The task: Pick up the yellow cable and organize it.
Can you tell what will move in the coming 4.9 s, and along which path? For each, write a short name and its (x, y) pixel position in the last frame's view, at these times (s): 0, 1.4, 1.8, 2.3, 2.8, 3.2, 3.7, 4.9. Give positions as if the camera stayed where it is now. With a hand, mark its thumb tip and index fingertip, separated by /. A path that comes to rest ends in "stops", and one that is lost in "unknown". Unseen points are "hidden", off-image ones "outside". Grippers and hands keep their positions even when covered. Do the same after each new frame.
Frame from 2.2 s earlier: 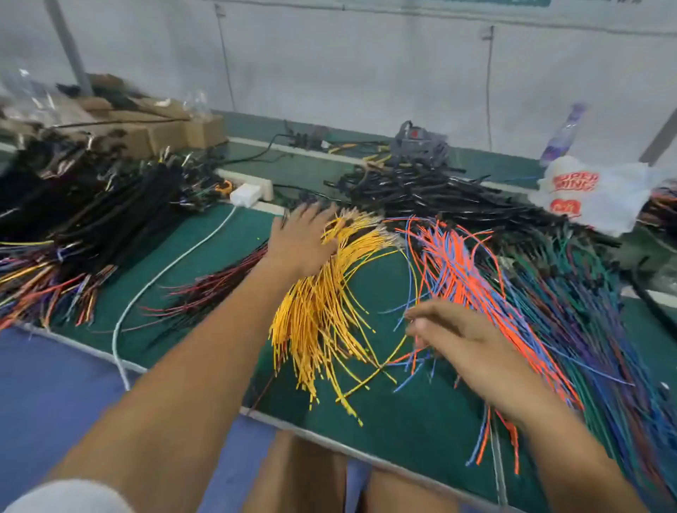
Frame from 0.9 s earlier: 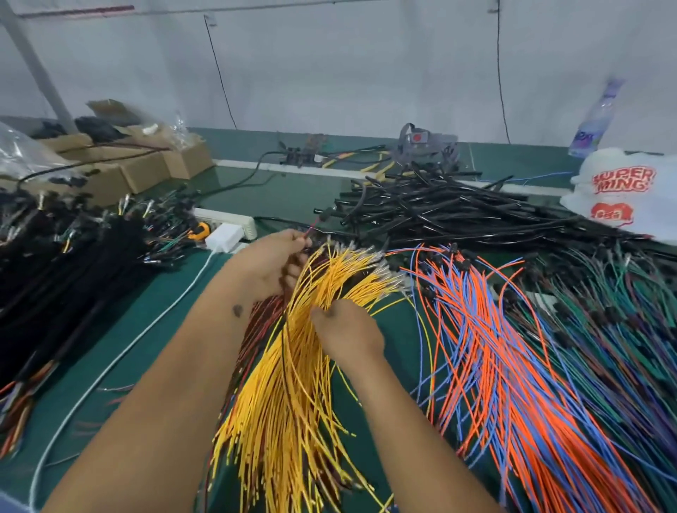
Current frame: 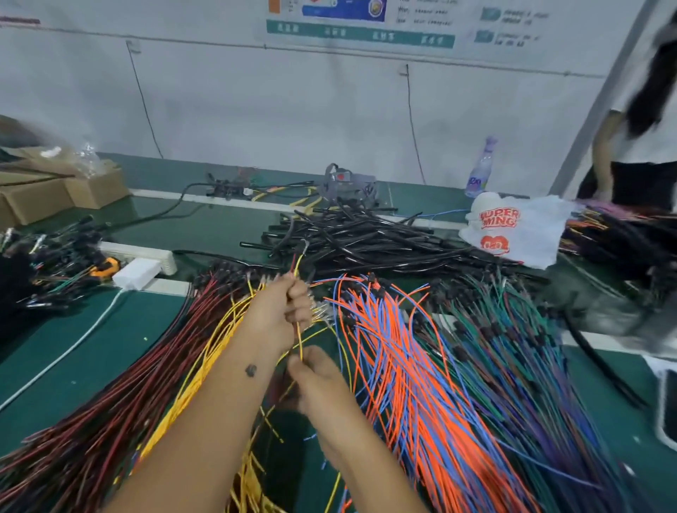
bunch of mixed colored wires: (299, 349) (310, 412) (312, 422) (349, 417) (297, 379) (355, 420) (365, 433) (362, 441)
left hand: (295, 277)/(298, 277) (320, 327)/(336, 339) (324, 329)/(342, 332) (343, 321)/(364, 319) (295, 289)/(304, 305) (348, 314)/(355, 332) (373, 341)/(382, 363) (370, 342)/(383, 362)
right hand: (287, 354)/(280, 368) (407, 318)/(410, 332) (387, 327)/(393, 333) (349, 344)/(351, 342) (355, 447)/(365, 463) (444, 351)/(433, 357) (487, 361)/(485, 366) (554, 335)/(551, 334)

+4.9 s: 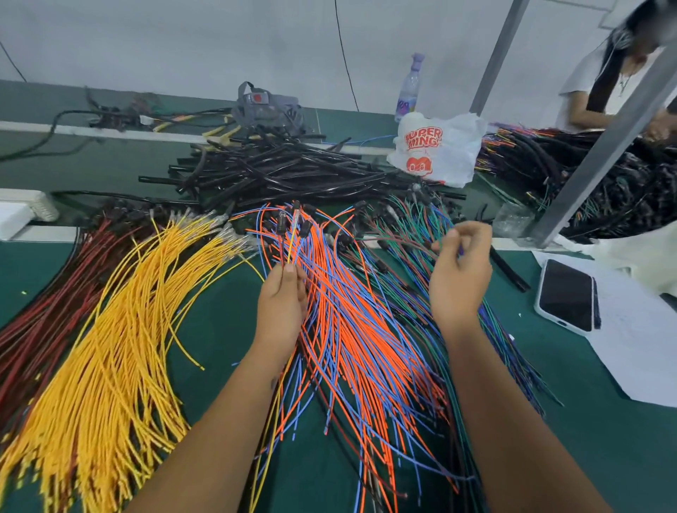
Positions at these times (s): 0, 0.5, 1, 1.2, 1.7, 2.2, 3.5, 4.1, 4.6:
bunch of mixed colored wires: (288, 354) (287, 355) (288, 355) (285, 359) (322, 310) (266, 317) (308, 260) (351, 285) (375, 267)
left hand: (289, 263)/(304, 281) (287, 263)/(303, 278) (289, 262)/(305, 278) (290, 263)/(307, 279) (333, 248)/(352, 244) (255, 228)/(267, 242) (301, 274)/(277, 299) (272, 281)/(258, 287) (257, 279)/(249, 282)
right hand: (457, 233)/(454, 232) (394, 268)/(395, 266) (480, 220)/(469, 233) (474, 249)/(451, 264) (329, 249)/(323, 261) (270, 272)/(282, 301) (308, 222)/(309, 251) (285, 261)/(278, 280) (276, 259)/(278, 270)

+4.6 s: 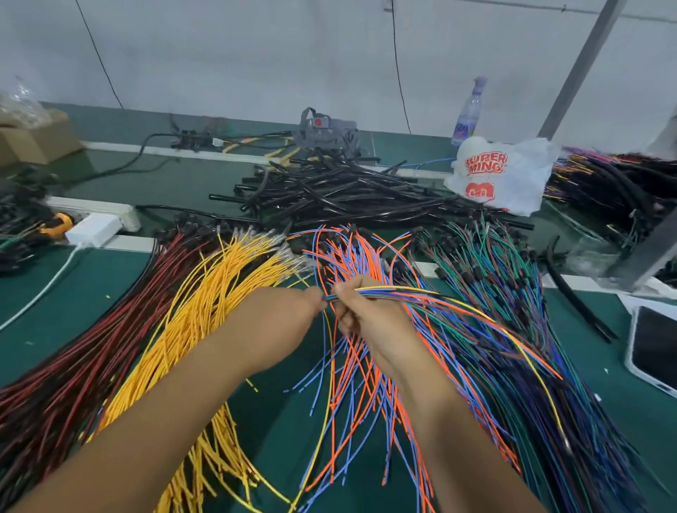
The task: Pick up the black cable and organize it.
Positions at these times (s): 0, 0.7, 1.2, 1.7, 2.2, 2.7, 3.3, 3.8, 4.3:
bunch of mixed colored wires: (439, 303) (433, 310) (436, 312) (450, 328) (444, 346) (455, 340) (458, 350) (465, 353) (472, 355)
black plastic sleeve tube: hidden hidden (319, 200) (226, 274) (211, 271) (218, 270) (216, 266) (172, 306) (209, 316)
left hand: (314, 304)/(307, 307) (314, 215)/(320, 206) (317, 195)/(314, 204) (284, 278)/(310, 278) (310, 291)/(325, 290) (313, 291)/(314, 291) (323, 302)/(328, 297) (286, 280)/(301, 289) (305, 286)/(304, 268)
right hand: (335, 285)/(337, 297) (359, 274)/(359, 290) (364, 276)/(362, 289) (361, 290)/(357, 297) (358, 296)/(344, 308) (354, 292)/(349, 299) (342, 297)/(342, 303) (348, 292)/(342, 299) (358, 287)/(353, 303)

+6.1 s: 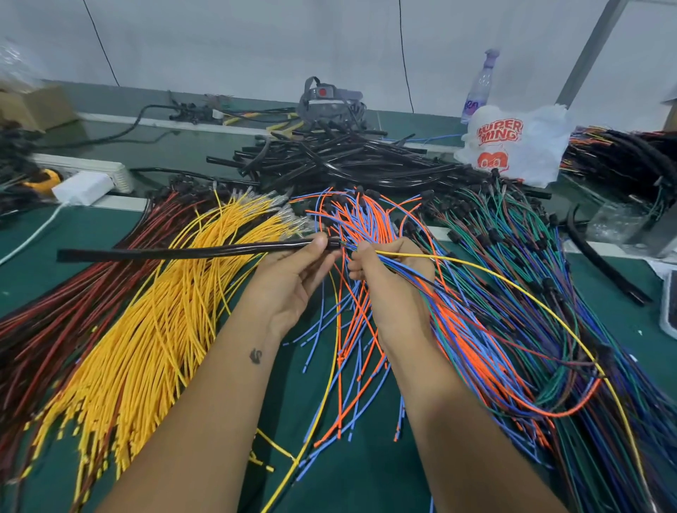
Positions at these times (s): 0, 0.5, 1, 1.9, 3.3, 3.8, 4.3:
bunch of mixed colored wires: (497, 323) (491, 320) (486, 317) (487, 306) hidden hidden (360, 243)
black plastic sleeve tube: (201, 252) (161, 260) (205, 244) (201, 239) (169, 276) (178, 257) (170, 274)
left hand: (324, 239)/(330, 240) (320, 242)/(323, 231) (324, 243)/(329, 243) (340, 252)/(343, 244) (305, 232)/(311, 234) (321, 248)/(325, 245) (323, 246)/(322, 239)

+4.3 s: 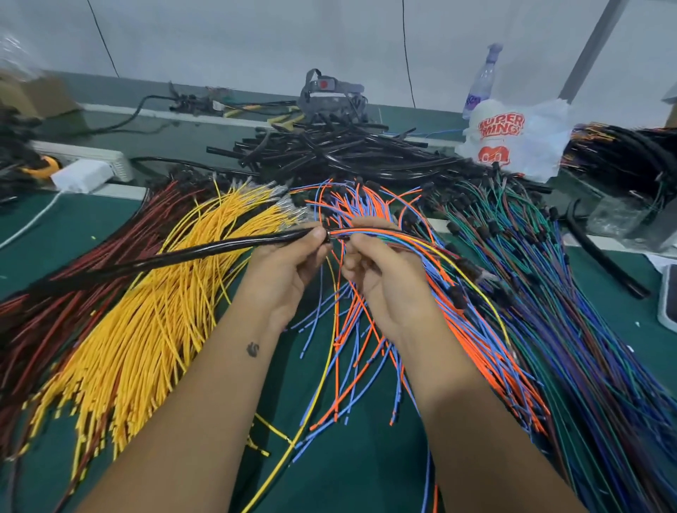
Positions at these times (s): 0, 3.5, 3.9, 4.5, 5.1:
bunch of mixed colored wires: (360, 232) (337, 231) (334, 232) (344, 229) (344, 233)
black plastic sleeve tube: (169, 258) (174, 277) (171, 278) (184, 270) (185, 259)
right hand: (356, 235)/(346, 243) (376, 230)/(374, 232) (379, 235)/(377, 236) (371, 233)/(369, 237) (364, 232)/(361, 240)

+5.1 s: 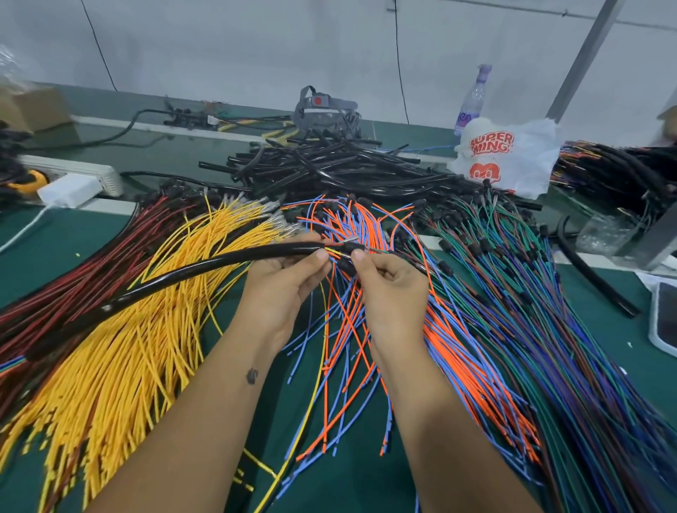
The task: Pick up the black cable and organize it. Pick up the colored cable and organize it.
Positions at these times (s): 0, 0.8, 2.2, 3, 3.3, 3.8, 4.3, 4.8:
bunch of mixed colored wires: (334, 252) (331, 248) (350, 249) (168, 48) outside hidden hidden hidden
black plastic sleeve tube: (169, 279) (168, 278) (215, 276) (156, 76) outside hidden hidden hidden
red and black wire with connector: hidden hidden hidden hidden hidden hidden (71, 260) (177, 251)
left hand: (324, 254)/(322, 239) (319, 249)/(322, 237) (288, 252)/(287, 249) (206, 67)/(220, 75) outside (28, 214)/(37, 218) (104, 222)/(103, 233) (236, 238)/(240, 245)
right hand: (355, 251)/(351, 259) (347, 251)/(346, 265) (368, 250)/(371, 237) (48, 180)/(17, 217) outside (189, 287)/(175, 283) (214, 285)/(196, 286) (242, 224)/(212, 232)

